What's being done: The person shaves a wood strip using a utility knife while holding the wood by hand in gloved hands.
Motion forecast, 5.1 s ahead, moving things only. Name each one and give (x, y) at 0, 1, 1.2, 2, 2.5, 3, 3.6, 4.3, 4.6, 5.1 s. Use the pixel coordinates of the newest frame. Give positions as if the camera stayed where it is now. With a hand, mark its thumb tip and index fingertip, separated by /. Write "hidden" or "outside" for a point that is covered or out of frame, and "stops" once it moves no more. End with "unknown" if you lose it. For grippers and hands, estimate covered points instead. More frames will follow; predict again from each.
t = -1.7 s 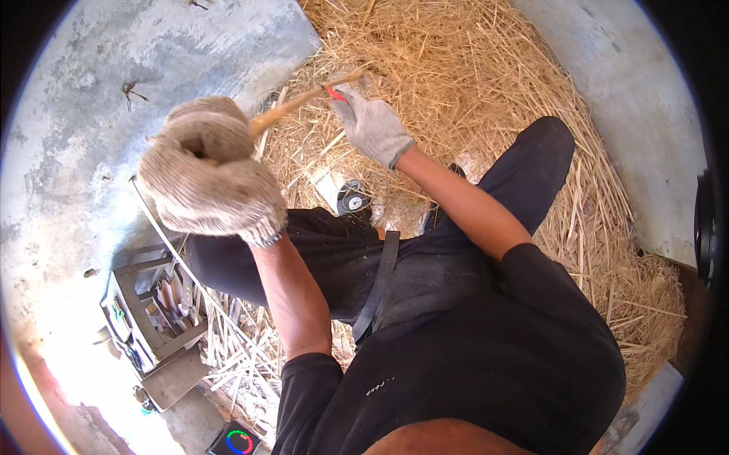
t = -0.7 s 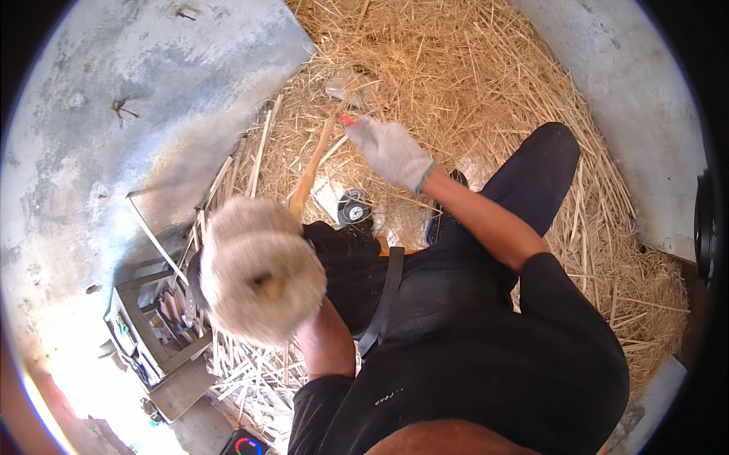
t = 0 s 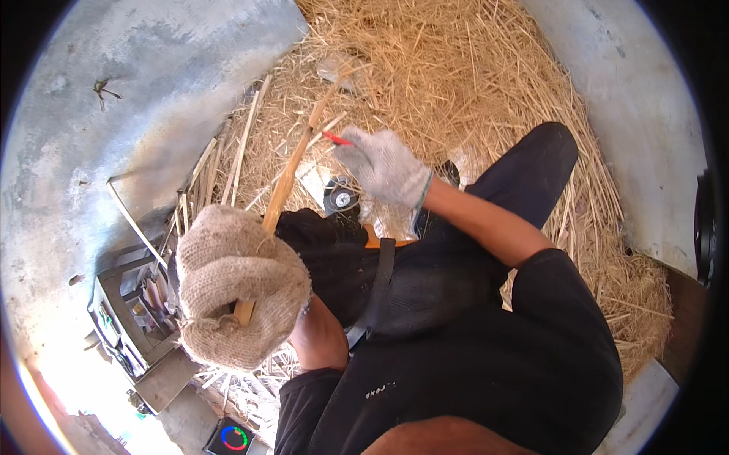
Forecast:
red utility knife: (338, 140) (345, 128) (363, 95) (360, 114) (331, 168) (336, 130) (380, 93) (344, 147) (361, 112) (352, 115)
tapered tan wood strip: (285, 184) (293, 180) (308, 175) (313, 173) (278, 180) (292, 178) (293, 162) (291, 174) (307, 173) (280, 182)
left hand: (277, 311)/(270, 282) (295, 298)/(294, 272) (332, 295)/(317, 281) (310, 310)/(318, 285) (200, 333)/(247, 280) (245, 305)/(263, 278) (223, 279)/(239, 235) (257, 339)/(274, 294) (282, 333)/(298, 292) (219, 310)/(260, 286)
right hand: (340, 142)/(349, 138) (348, 141)/(354, 134) (360, 110)/(368, 112) (359, 129)/(370, 130) (332, 172)/(337, 164) (331, 151)/(337, 146) (383, 105)/(388, 110) (349, 167)/(361, 160) (359, 121)/(383, 134) (361, 124)/(365, 126)

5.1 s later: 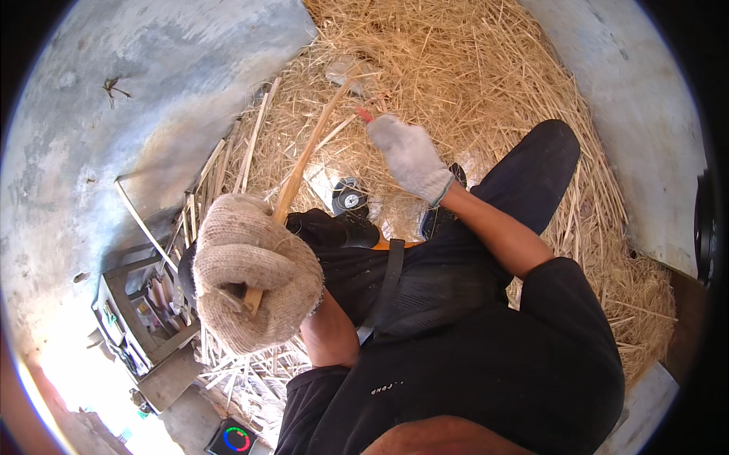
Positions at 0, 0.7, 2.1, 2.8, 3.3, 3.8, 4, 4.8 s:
red utility knife: (364, 115) (359, 83) (408, 42) (398, 73) (403, 91) (385, 95) (385, 99) (420, 106)
tapered tan wood strip: (295, 179) (282, 159) (278, 79) (320, 95) stops
pale wood strip: hidden hidden (255, 128) (255, 128) (280, 141) (183, 124) (162, 130) (214, 130)
left hand: (239, 300)/(279, 278) (179, 260)/(211, 237) (198, 157)/(193, 147) (253, 172)/(245, 170) (270, 175)/(260, 171) (197, 172)/(188, 169) (182, 171)/(174, 164) (216, 137)/(214, 132)
right hand: (373, 124)/(376, 127) (360, 73)/(358, 103) (416, 48)/(415, 79) (401, 84)/(410, 105) (404, 101)/(414, 122) (391, 109)/(398, 129) (391, 113)/(397, 133) (425, 118)/(429, 139)

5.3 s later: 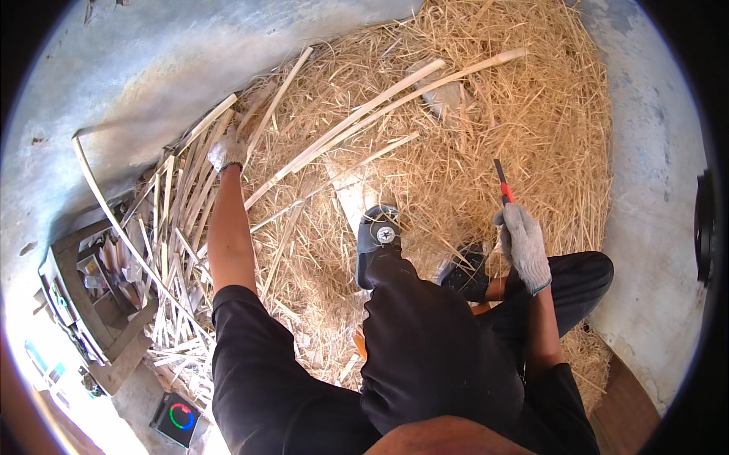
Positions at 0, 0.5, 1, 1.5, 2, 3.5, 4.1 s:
red utility knife: (506, 191) (510, 196) (506, 213) (531, 218) (512, 195) (524, 207) (546, 264)
long splintered wood strip: (233, 142) (114, 121) (36, 341) hidden hidden outside (236, 444)
left hand: (240, 140)/(229, 128) (125, 135)/(114, 129) unknown
right hand: (509, 206)/(500, 225) (513, 216)/(503, 229) (512, 237)/(496, 249) (529, 243)/(512, 249) (436, 300)/(520, 124) (503, 238)/(481, 247) (535, 293)/(517, 276)

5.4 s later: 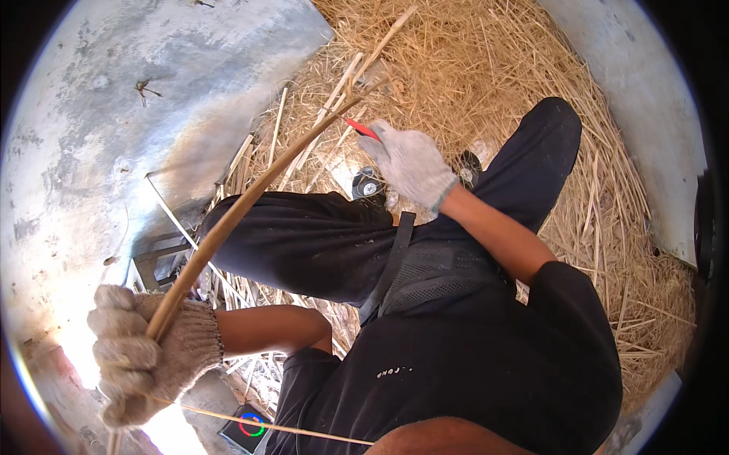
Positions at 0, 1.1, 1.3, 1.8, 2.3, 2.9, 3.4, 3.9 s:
red utility knife: (362, 130) (368, 106) (402, 104) (352, 127) (351, 147) (321, 155) (371, 101) (320, 149)
long splintered wood strip: (222, 230) (227, 234) (236, 222) (243, 242) (242, 255) (216, 248) (222, 239) (213, 237)
left hand: (112, 411)/(153, 378) (136, 403)/(171, 373) (136, 402)/(176, 374) (137, 403)/(184, 383) (157, 398)/(201, 376) (121, 376)/(164, 358) (122, 376)/(164, 356) (113, 359)/(153, 355)
right hand: (368, 141)/(380, 138) (367, 115)/(385, 116) (397, 115)/(408, 125) (362, 140)/(365, 132) (356, 156)/(365, 155) (327, 170)/(340, 166) (365, 116)/(382, 127) (325, 162)/(338, 154)

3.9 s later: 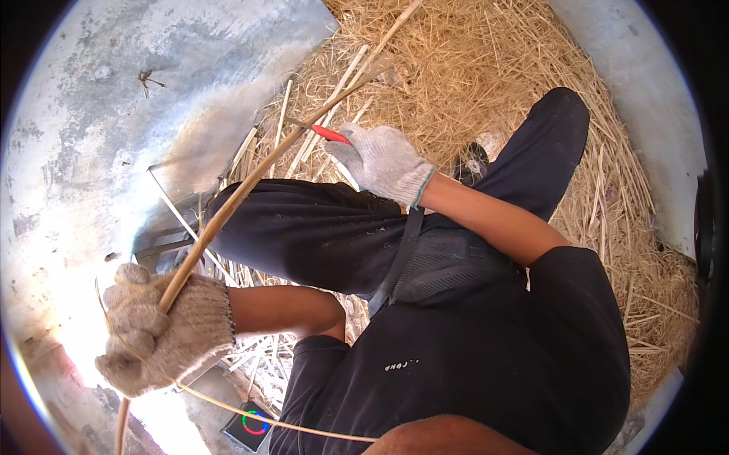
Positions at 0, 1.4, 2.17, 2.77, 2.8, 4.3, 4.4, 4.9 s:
red utility knife: (328, 134) (348, 142) (360, 120) (355, 150) (354, 152) (413, 87) (394, 80) (322, 130)
long splintered wood strip: (216, 222) (230, 221) (270, 212) (279, 220) (278, 221) (240, 193) (229, 191) (225, 186)
left hand: (108, 353)/(151, 349) (128, 371)/(159, 347) (175, 365)/(191, 347) (202, 364)/(236, 332) (202, 364)/(235, 332) (116, 330)/(170, 313) (108, 320)/(163, 305) (110, 277)/(159, 269)
right hand: (334, 147)/(347, 140) (352, 152)/(362, 149) (365, 144)/(371, 147) (359, 165)/(368, 163) (360, 167)/(368, 165) (412, 94)/(423, 96) (394, 95)/(403, 97) (329, 145)/(342, 136)

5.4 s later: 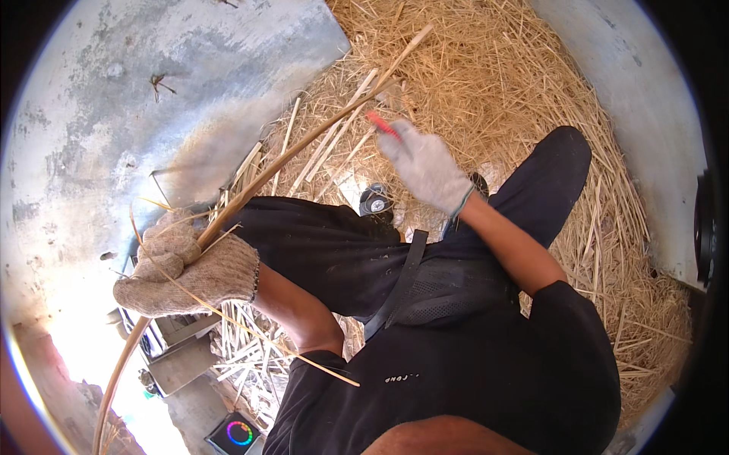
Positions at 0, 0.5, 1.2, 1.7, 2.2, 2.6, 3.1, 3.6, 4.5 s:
red utility knife: (380, 123) (361, 132) (342, 175) (362, 147) (361, 153) (371, 135) (403, 115) (334, 198) (342, 174)
long splintered wood strip: (233, 206) (235, 218) (296, 192) (279, 192) (275, 228) (265, 216) (257, 223) (263, 229) (241, 239)
left hand: (117, 291)/(173, 284) (134, 315)/(182, 288) (189, 282)/(247, 248) (185, 288)/(232, 238) (154, 341)/(200, 299) (130, 305)/(195, 298) (152, 323)/(197, 285) (158, 354)/(212, 316) (123, 312)/(173, 311)
right hand: (383, 140)/(392, 140) (368, 146)/(386, 149) (348, 188)/(359, 179) (363, 160)/(378, 160) (368, 166)/(382, 169) (375, 152)/(384, 151) (398, 122)/(413, 133) (342, 212)/(354, 199) (346, 191)/(359, 179)

